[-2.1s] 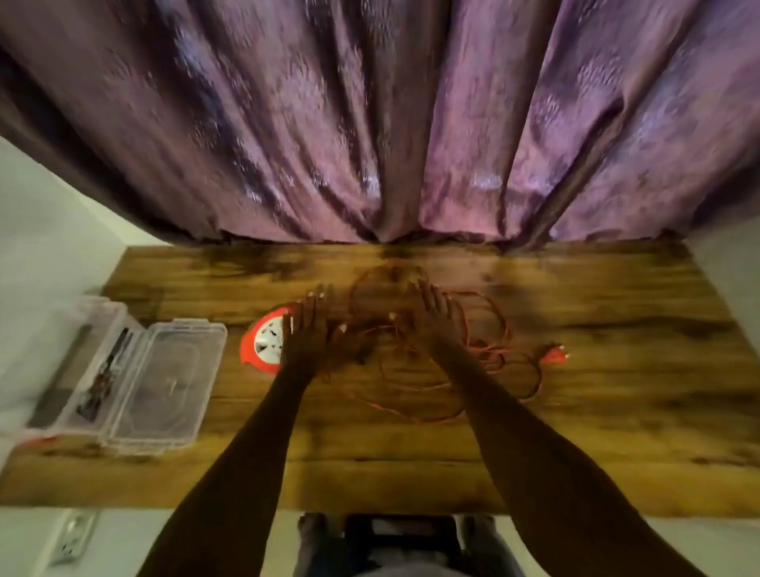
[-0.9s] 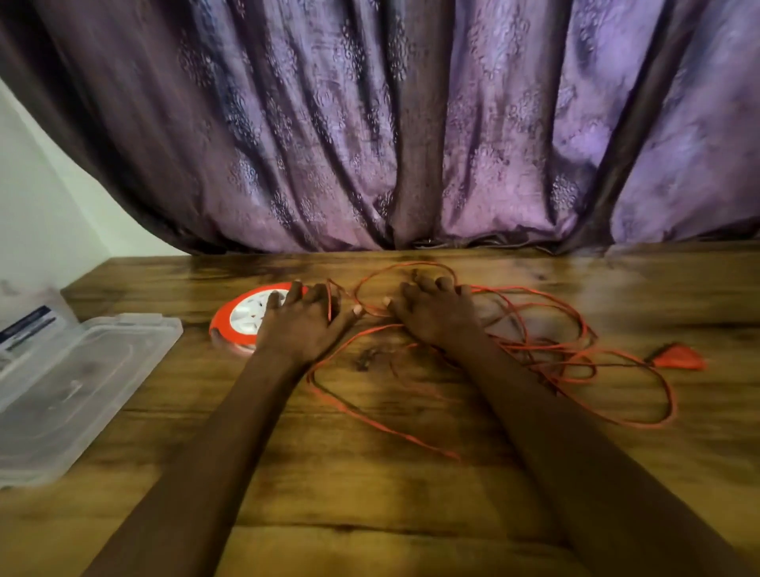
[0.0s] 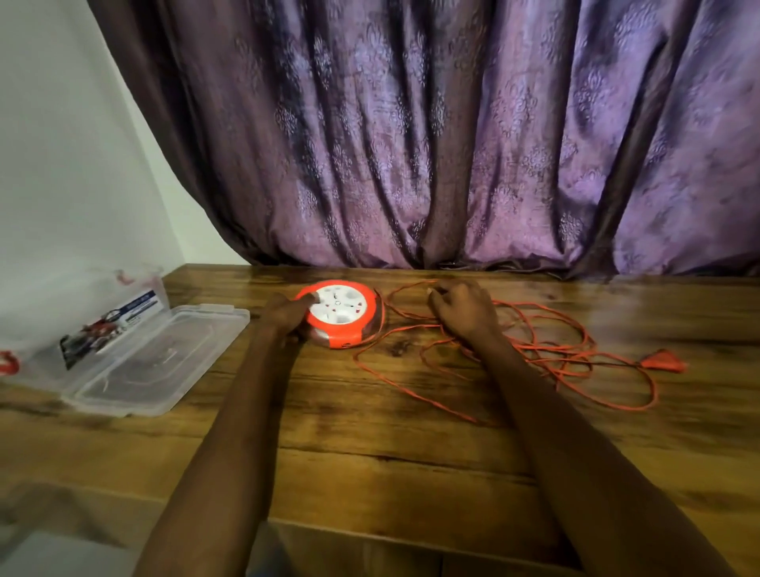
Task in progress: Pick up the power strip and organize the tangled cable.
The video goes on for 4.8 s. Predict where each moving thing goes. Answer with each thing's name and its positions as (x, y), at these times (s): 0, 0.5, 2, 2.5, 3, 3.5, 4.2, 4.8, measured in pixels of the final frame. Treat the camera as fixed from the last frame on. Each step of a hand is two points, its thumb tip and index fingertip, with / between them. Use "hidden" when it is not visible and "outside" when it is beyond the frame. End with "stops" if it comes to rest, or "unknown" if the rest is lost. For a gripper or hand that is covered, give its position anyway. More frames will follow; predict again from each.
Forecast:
round orange and white power strip reel: (340, 309) (376, 244) (411, 234) (442, 210) (405, 221) (370, 205) (368, 212) (368, 214)
orange cable with plug: (522, 349) (522, 349) (522, 349) (522, 349) (522, 349) (492, 328) (474, 321) (468, 320)
left hand: (321, 298)/(311, 317) (350, 222)/(342, 213) (387, 237)/(390, 230) (419, 250)/(414, 231) (382, 242)/(384, 244) (355, 236)/(353, 231) (352, 239)/(347, 234) (350, 239)/(346, 234)
right hand: (432, 292)/(434, 292) (403, 233)/(410, 208) (427, 254)/(402, 234) (447, 196)/(443, 222) (435, 219)/(444, 235) (380, 291)/(393, 292) (473, 277)/(470, 290) (454, 279)/(465, 284)

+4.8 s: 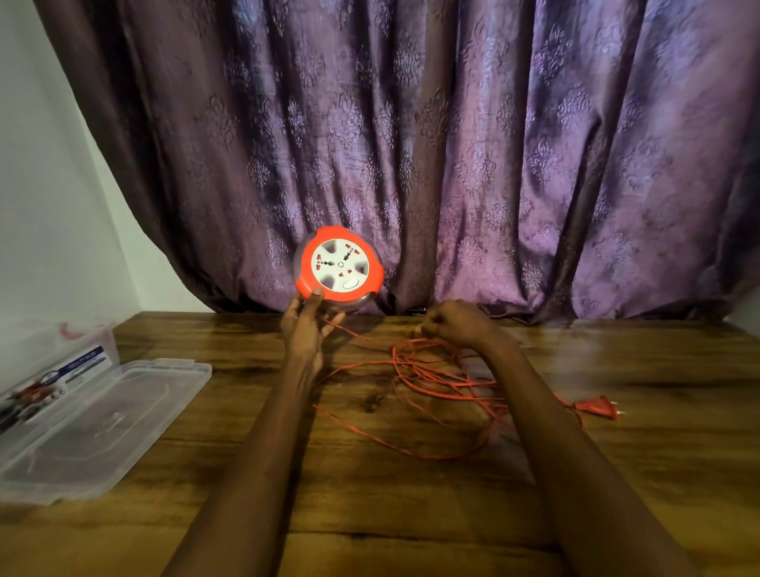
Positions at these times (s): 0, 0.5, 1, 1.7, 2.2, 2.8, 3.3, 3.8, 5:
round orange and white power strip reel: (340, 267) (349, 268) (369, 282) (388, 269) (366, 286) (385, 282) (354, 272) (334, 262) (327, 279)
orange cable with plug: (442, 378) (441, 416) (404, 386) (404, 386) (404, 386) (404, 386) (404, 386) (345, 383) (425, 381)
left hand: (321, 292)/(317, 285) (331, 293)/(329, 287) (345, 298)/(345, 291) (368, 305)/(358, 293) (339, 294)/(340, 290) (364, 304)/(356, 295) (332, 295)/(324, 290) (314, 292)/(312, 293) (310, 303)/(304, 306)
right hand: (426, 330)/(437, 334) (411, 388)/(398, 382) (395, 297)/(377, 277) (383, 252)/(389, 279) (399, 302)/(368, 292) (371, 280)/(402, 274) (379, 328)/(381, 332) (345, 343)/(338, 341) (421, 324)/(408, 328)

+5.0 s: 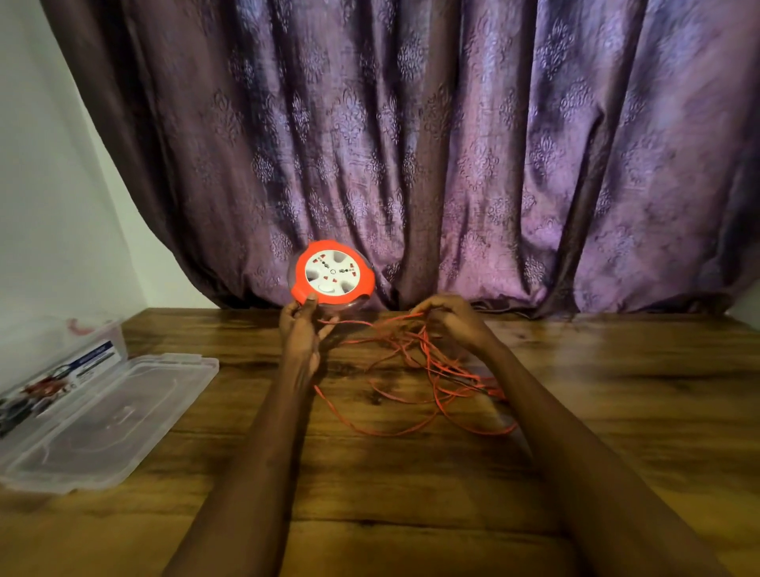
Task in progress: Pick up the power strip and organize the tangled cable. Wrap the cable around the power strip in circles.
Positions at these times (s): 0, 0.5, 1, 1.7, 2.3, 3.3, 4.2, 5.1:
round orange and white power strip reel: (332, 274) (335, 272) (351, 270) (374, 293) (393, 314) (409, 310) (417, 282) (414, 281)
orange cable with plug: (435, 366) (433, 390) (426, 367) (449, 360) (458, 369) (473, 370) (421, 374) (415, 382)
left hand: (315, 297)/(309, 300) (319, 297)/(314, 296) (332, 294)/(325, 292) (338, 299)/(344, 300) (354, 308)/(363, 308) (397, 268)/(400, 250) (321, 296)/(333, 287) (324, 303)/(328, 301)
right hand: (425, 317)/(412, 321) (390, 357)/(383, 345) (397, 296)/(393, 298) (404, 272)/(407, 259) (396, 263)/(398, 261) (407, 282)/(411, 261) (441, 267)/(446, 262) (436, 260)/(442, 254)

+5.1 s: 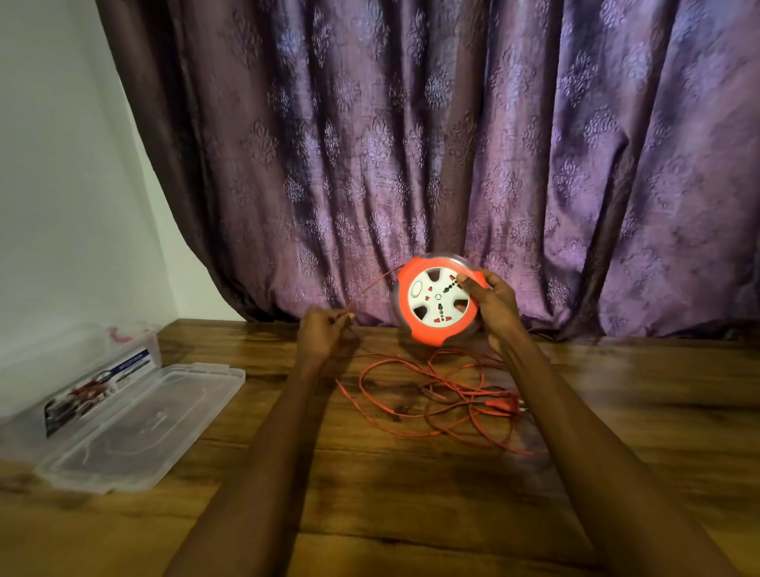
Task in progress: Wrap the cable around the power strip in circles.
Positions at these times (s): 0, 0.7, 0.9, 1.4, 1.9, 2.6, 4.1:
round orange and white power strip reel: (437, 299) (436, 307) (425, 317) (394, 320) (403, 308) (385, 312) (400, 319)
left hand: (348, 317)/(353, 316) (364, 311)/(372, 319) (389, 320)/(396, 325) (373, 321)/(368, 317) (387, 322)/(377, 316) (360, 312)/(360, 307) (375, 316)/(377, 316)
right hand: (459, 278)/(465, 273) (459, 290)/(464, 283) (444, 297)/(449, 289) (413, 349)/(395, 320) (401, 323)/(403, 286) (407, 321)/(388, 309) (415, 320)/(391, 322)

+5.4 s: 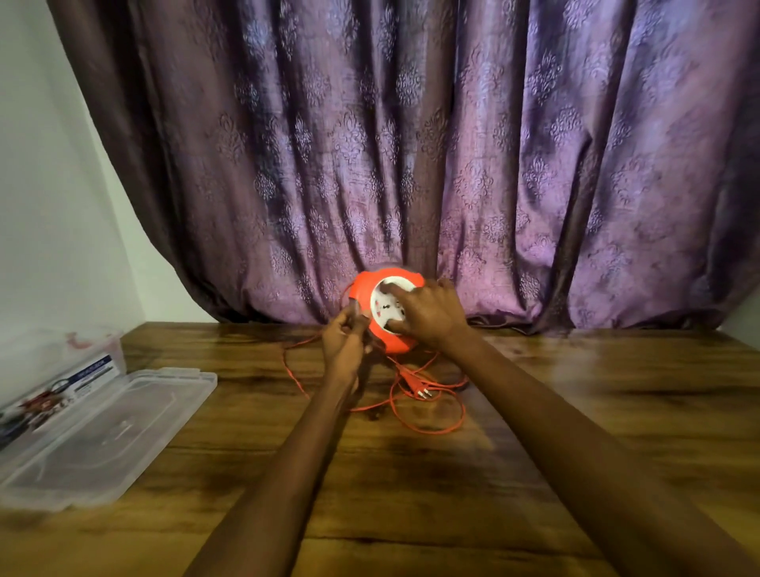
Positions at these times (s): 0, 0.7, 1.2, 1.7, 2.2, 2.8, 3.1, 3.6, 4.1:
round orange and white power strip reel: (388, 308) (373, 314) (382, 310) (395, 309) (375, 320) (389, 310) (399, 304) (433, 290) (446, 296)
orange cable with plug: (412, 387) (412, 387) (412, 387) (412, 387) (412, 387) (412, 387) (354, 365) (373, 365) (373, 358)
left hand: (366, 312)/(368, 312) (344, 312)/(344, 311) (359, 311)/(362, 309) (370, 320)/(363, 308) (350, 309)/(351, 311) (361, 311)/(356, 303) (353, 309)/(364, 318) (372, 331)/(374, 318) (342, 321)/(352, 328)
right hand: (389, 321)/(385, 282) (398, 325)/(375, 311) (396, 326)/(373, 298) (393, 293)/(396, 315) (397, 329)/(372, 327) (374, 321)/(390, 288) (391, 320)/(399, 285) (434, 313)/(433, 280) (448, 318)/(446, 283)

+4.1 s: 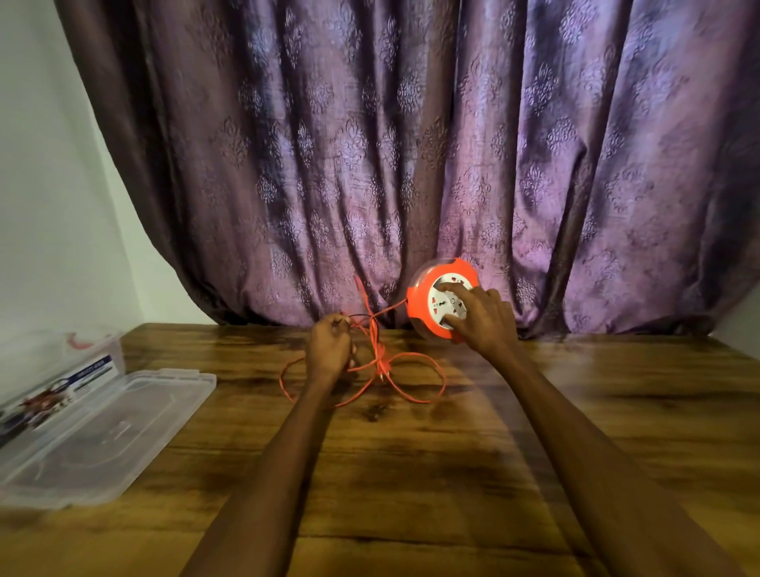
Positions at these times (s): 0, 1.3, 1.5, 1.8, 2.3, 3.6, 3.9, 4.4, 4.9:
round orange and white power strip reel: (445, 300) (417, 307) (424, 308) (432, 303) (433, 303) (478, 290) (461, 288) (426, 288) (393, 286)
orange cable with plug: (378, 357) (367, 347) (368, 353) (366, 357) (364, 365) (380, 351) (351, 364) (336, 379) (325, 386)
left hand: (342, 324)/(352, 331) (358, 276)/(367, 280) (339, 268)/(350, 270) (316, 281)/(328, 280) (307, 341)/(302, 324) (380, 304)/(382, 309) (365, 326)/(371, 328) (338, 361)/(324, 340) (317, 349)/(322, 354)
right hand: (447, 322)/(445, 288) (425, 332)/(418, 300) (432, 332)/(425, 302) (437, 327)/(435, 295) (428, 322)/(431, 288) (476, 314)/(478, 281) (465, 314)/(459, 277) (433, 312)/(422, 278) (403, 312)/(385, 279)

